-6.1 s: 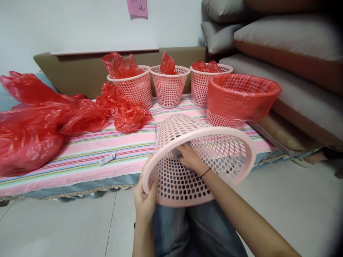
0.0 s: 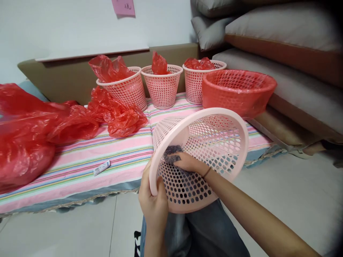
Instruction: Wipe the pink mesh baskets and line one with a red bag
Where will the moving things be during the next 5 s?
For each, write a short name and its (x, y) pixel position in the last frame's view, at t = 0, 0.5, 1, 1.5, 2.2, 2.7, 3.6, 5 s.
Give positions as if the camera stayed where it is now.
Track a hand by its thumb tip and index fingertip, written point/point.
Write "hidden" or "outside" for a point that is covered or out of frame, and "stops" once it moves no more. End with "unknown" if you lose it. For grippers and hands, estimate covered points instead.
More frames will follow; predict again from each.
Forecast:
pink mesh basket: (197, 157) (193, 157) (194, 161) (189, 159) (186, 157) (194, 163) (193, 158) (196, 163)
gray fuzzy cleaning cloth: (173, 153) (205, 227) (172, 148) (168, 162) (202, 224) (169, 154) (171, 171) (173, 151)
left hand: (161, 175)/(155, 159) (155, 175)/(147, 165) (155, 178)/(146, 168) (151, 179)/(141, 171) (146, 171)/(140, 162) (153, 169)/(156, 155) (154, 180)/(149, 170) (158, 178)/(152, 166)
right hand: (175, 162)/(166, 158) (217, 256)/(196, 215) (169, 154)/(163, 144) (165, 175)/(159, 162) (215, 228)/(191, 198) (164, 161)/(160, 150) (168, 186)/(164, 168) (172, 163)/(165, 151)

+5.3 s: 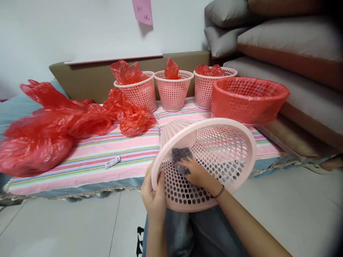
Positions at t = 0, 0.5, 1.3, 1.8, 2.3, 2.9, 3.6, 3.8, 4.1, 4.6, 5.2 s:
pink mesh basket: (203, 162) (202, 162) (202, 157) (202, 157) (201, 160) (200, 164) (198, 162) (199, 162) (199, 161) (204, 162) (195, 162)
gray fuzzy cleaning cloth: (182, 160) (214, 209) (182, 147) (180, 154) (206, 222) (191, 147) (187, 172) (199, 204) (223, 212) (200, 177) (209, 186)
left hand: (163, 171)/(158, 161) (164, 172)/(160, 160) (171, 174)/(158, 162) (164, 175)/(156, 171) unknown
right hand: (187, 175)/(177, 162) (214, 213)/(203, 190) (176, 155)/(174, 147) (180, 166)/(174, 155) (214, 249)/(195, 217) (190, 151)/(186, 139) (196, 194)/(180, 176) (210, 233)/(189, 205) (235, 203)/(220, 200) (204, 201)/(190, 177) (218, 187)/(211, 179)

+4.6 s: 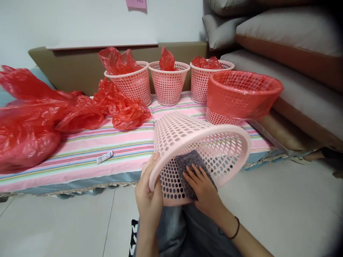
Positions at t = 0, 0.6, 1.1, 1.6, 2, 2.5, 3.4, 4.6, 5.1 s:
pink mesh basket: (197, 156) (188, 156) (208, 151) (216, 150) (190, 153) stops
gray fuzzy cleaning cloth: (193, 171) (201, 180) (200, 158) (191, 173) (198, 143) (169, 157) (169, 145) (179, 142) (174, 154)
left hand: (159, 173)/(158, 158) (151, 170)/(145, 161) (180, 178)/(162, 158) (174, 169)/(166, 157) (151, 170)/(148, 162) (148, 172)/(145, 164) (150, 171)/(148, 164) (150, 171)/(146, 164) (147, 171)/(145, 164)
right hand: (197, 194)/(183, 172) (210, 181)/(204, 172) (195, 175)/(190, 157) (192, 172)/(186, 162) (197, 147)/(194, 135) (170, 171)/(165, 160) (165, 150)/(162, 142) (183, 147)/(177, 131) (181, 166)/(170, 157)

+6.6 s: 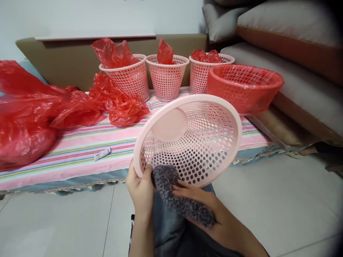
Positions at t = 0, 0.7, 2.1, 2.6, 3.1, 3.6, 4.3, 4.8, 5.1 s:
pink mesh basket: (187, 141) (188, 149) (191, 151) (188, 149) (190, 145) (185, 137) (201, 150) (195, 151) (194, 153)
gray fuzzy cleaning cloth: (180, 198) (168, 142) (170, 142) (169, 142) (176, 167) (214, 180) (178, 142) (191, 199) (211, 155)
left hand: (151, 163)/(143, 150) (149, 166)/(145, 150) (150, 162)/(147, 150) (160, 175)/(144, 168) (157, 169)/(137, 164) (155, 160)/(139, 149) (164, 161)/(160, 148) (154, 161)/(147, 149) (154, 158)/(151, 143)
right hand: (185, 212)/(174, 189) (161, 152)/(161, 143) (162, 151)/(165, 140) (162, 155)/(163, 139) (180, 184)/(168, 168) (219, 188)/(209, 165) (180, 157)/(171, 146) (201, 216)/(188, 194) (212, 157)/(207, 144)

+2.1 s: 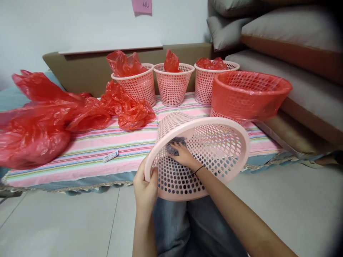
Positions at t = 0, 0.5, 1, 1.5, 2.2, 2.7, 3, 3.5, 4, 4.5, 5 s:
pink mesh basket: (196, 155) (194, 153) (195, 149) (190, 141) (207, 154) (200, 155) (200, 157) (202, 157) (201, 156) (198, 150) (199, 151)
gray fuzzy cleaning cloth: (176, 146) (175, 145) (181, 170) (220, 184) (184, 146) (197, 203) (217, 159) (180, 146) (180, 146) (186, 175) (213, 200)
left hand: (157, 165)/(154, 152) (166, 178)/(150, 170) (163, 171)/(144, 166) (161, 162)/(147, 151) (170, 164)/(166, 151) (161, 164)/(154, 152) (161, 160)/(158, 146) (166, 152)/(168, 137) (170, 180)/(147, 174) (161, 169)/(140, 162) (158, 165)/(150, 152)
right hand: (167, 155)/(170, 144) (167, 158)/(169, 143) (185, 188)/(174, 172) (225, 193)/(215, 169) (185, 160)/(176, 150) (207, 221)/(194, 198) (218, 161)/(213, 148) (178, 157)/(173, 144) (179, 158)/(173, 145) (200, 198)/(178, 176) (225, 209)/(211, 185)

